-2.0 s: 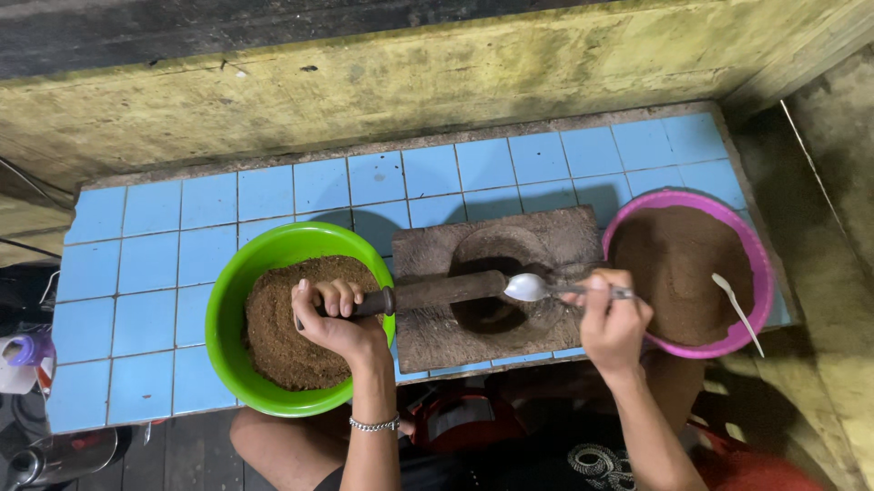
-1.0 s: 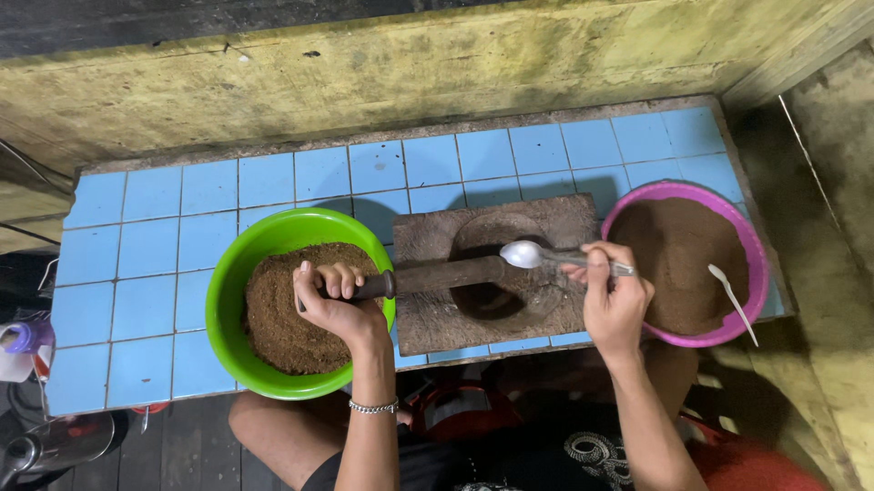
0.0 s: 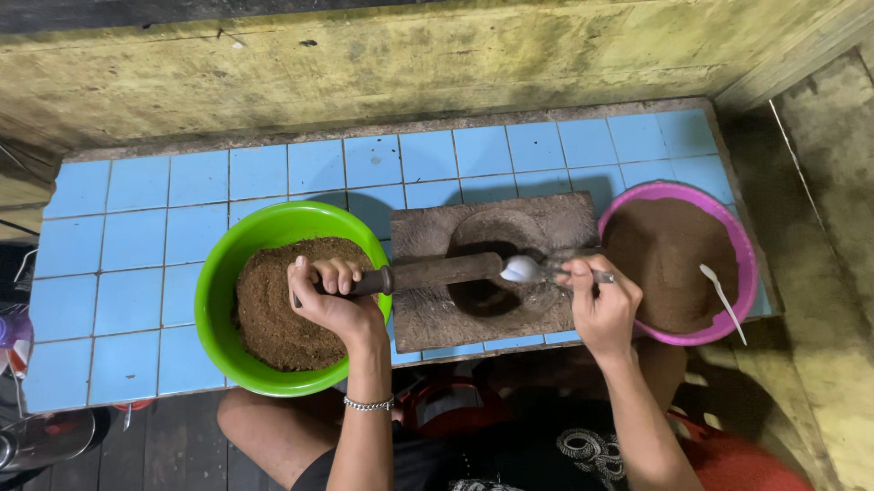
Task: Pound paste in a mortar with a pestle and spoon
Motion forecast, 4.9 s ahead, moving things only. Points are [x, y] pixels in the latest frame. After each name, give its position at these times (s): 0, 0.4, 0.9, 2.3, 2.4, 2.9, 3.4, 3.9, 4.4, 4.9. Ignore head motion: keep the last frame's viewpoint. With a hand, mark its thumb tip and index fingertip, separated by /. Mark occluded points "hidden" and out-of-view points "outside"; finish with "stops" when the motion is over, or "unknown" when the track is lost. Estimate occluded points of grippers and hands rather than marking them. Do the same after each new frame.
metal spoon: [557, 274] [536, 278] [526, 242] [534, 270] [538, 286] [533, 275] [543, 278] [535, 267] [531, 267] [530, 278]
left hand: [298, 256]/[314, 288] [292, 276]/[315, 301] stops
right hand: [576, 261]/[563, 277] [532, 286]/[524, 280] [537, 264]/[525, 255] [549, 276]/[553, 289] [557, 292]/[558, 303] [537, 288]/[545, 299] [550, 282]/[560, 292] [538, 269]/[547, 281] [537, 272]/[547, 282] [541, 280]/[550, 291]

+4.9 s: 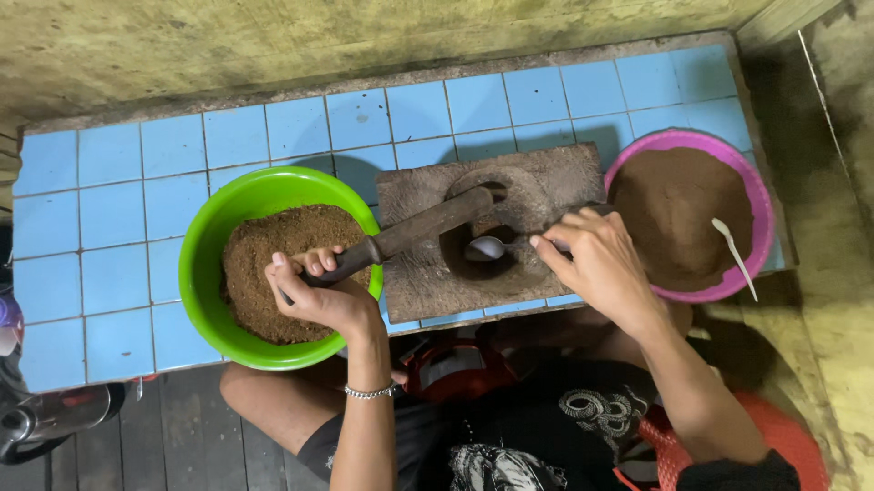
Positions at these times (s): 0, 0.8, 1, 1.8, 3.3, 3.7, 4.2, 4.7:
metal spoon: [527, 241] [538, 218] [536, 220] [523, 232] [543, 201] [536, 210] [534, 227] [532, 214]
right hand: [539, 243]/[549, 255] [543, 228]/[551, 237] [541, 227]/[551, 234] [527, 234]/[537, 245] [544, 212]/[545, 206] [539, 221]/[537, 213] [540, 236]/[551, 244] [534, 227]/[542, 227]

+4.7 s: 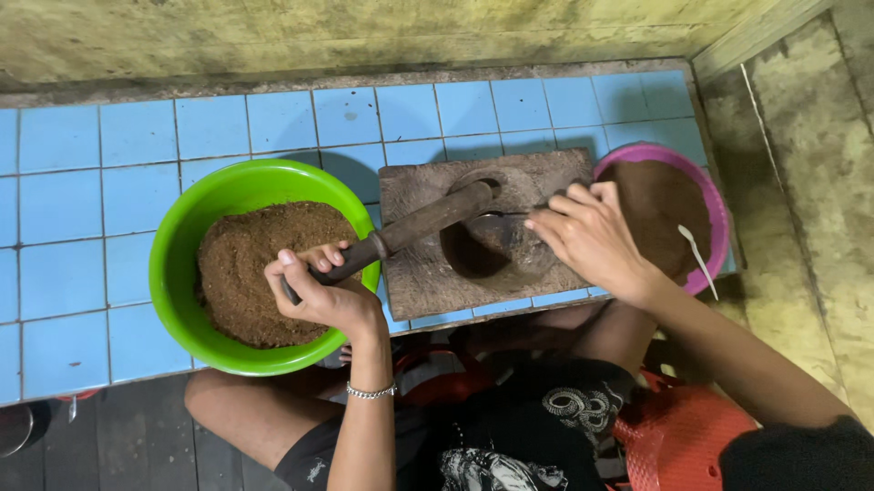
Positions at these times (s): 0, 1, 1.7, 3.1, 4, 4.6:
metal spoon: [530, 214] [536, 223] [545, 241] [538, 232] [546, 217] [533, 228]
right hand: [533, 226]/[539, 227] [535, 240]/[544, 242] [551, 260]/[557, 265] [538, 238]/[546, 252] [552, 226]/[556, 229] [537, 230]/[551, 242]

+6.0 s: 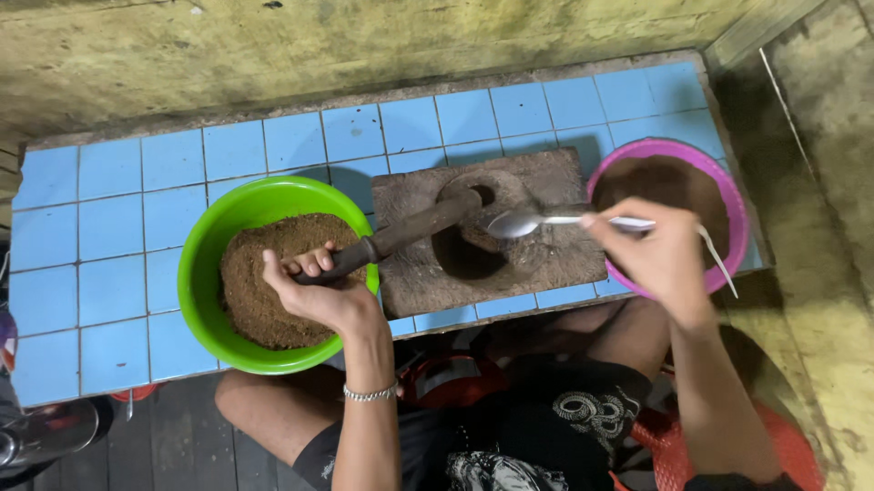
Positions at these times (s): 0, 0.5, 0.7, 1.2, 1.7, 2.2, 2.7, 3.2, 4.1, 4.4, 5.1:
dark cylindrical pestle: [385, 241] [435, 229] [460, 218] [499, 227] [529, 205] [501, 226] [527, 200] [506, 225] [497, 199] [518, 188] [505, 224]
metal spoon: [569, 220] [606, 182] [607, 188] [606, 205] [613, 204] [611, 204] [606, 204] [610, 205] [609, 204] [607, 204] [614, 209]
left hand: [265, 256]/[294, 276] [340, 214]/[369, 252] [366, 223]/[391, 257] [479, 218]/[489, 252] [488, 211]/[487, 254] [476, 195]/[489, 234] [480, 210]/[501, 249] [471, 192]/[493, 236] [501, 146]/[507, 202] [523, 135]/[523, 206] [515, 180]/[516, 224]
right hand: [581, 223]/[589, 224] [646, 185]/[619, 181] [655, 193]/[623, 190] [661, 214]/[626, 211] [658, 216]/[627, 213] [665, 219]/[627, 212] [657, 219]/[618, 217] [664, 223]/[626, 218] [663, 221]/[625, 215] [666, 224]/[626, 217] [671, 226]/[629, 216]

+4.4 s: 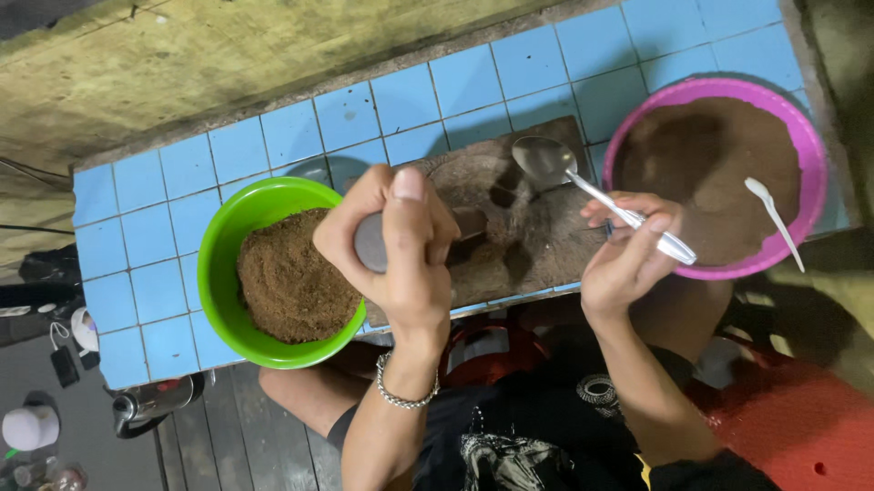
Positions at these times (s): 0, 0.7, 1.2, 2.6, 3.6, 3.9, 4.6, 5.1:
dark cylindrical pestle: [423, 233] [445, 253] [488, 253] [446, 252] [428, 282] [456, 251] [440, 245] [442, 267]
left hand: [419, 173]/[438, 249] [451, 203]/[460, 250] [516, 214]/[513, 247] [419, 200]/[447, 258] [426, 239]/[456, 300] [462, 210]/[480, 254] [423, 191]/[460, 238] [429, 225]/[461, 273]

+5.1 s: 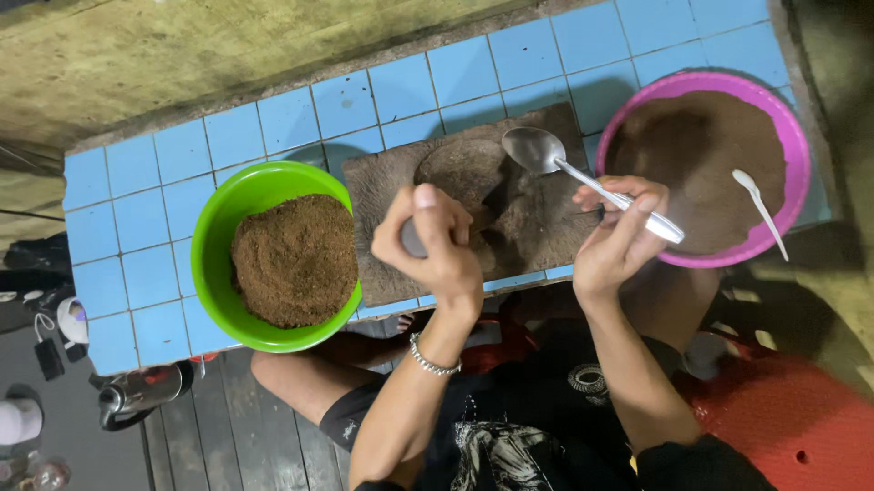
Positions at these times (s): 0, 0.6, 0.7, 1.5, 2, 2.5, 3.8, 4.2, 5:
dark cylindrical pestle: [437, 229] [453, 237] [450, 240] [461, 232] [419, 227] [449, 229] [409, 229] [449, 234] [433, 228]
left hand: [425, 185]/[455, 237] [461, 206]/[468, 243] [456, 209]/[463, 249] [472, 190]/[478, 230] [361, 231]/[412, 269] [448, 199]/[460, 238] [338, 243]/[404, 269] [455, 200]/[460, 242] [430, 196]/[444, 240]
right hand: [654, 200]/[614, 191] [652, 198]/[612, 189] [657, 198]/[615, 188] [652, 198]/[612, 187] [651, 197]/[607, 189] [648, 201]/[606, 192] [639, 203]/[597, 195] stops

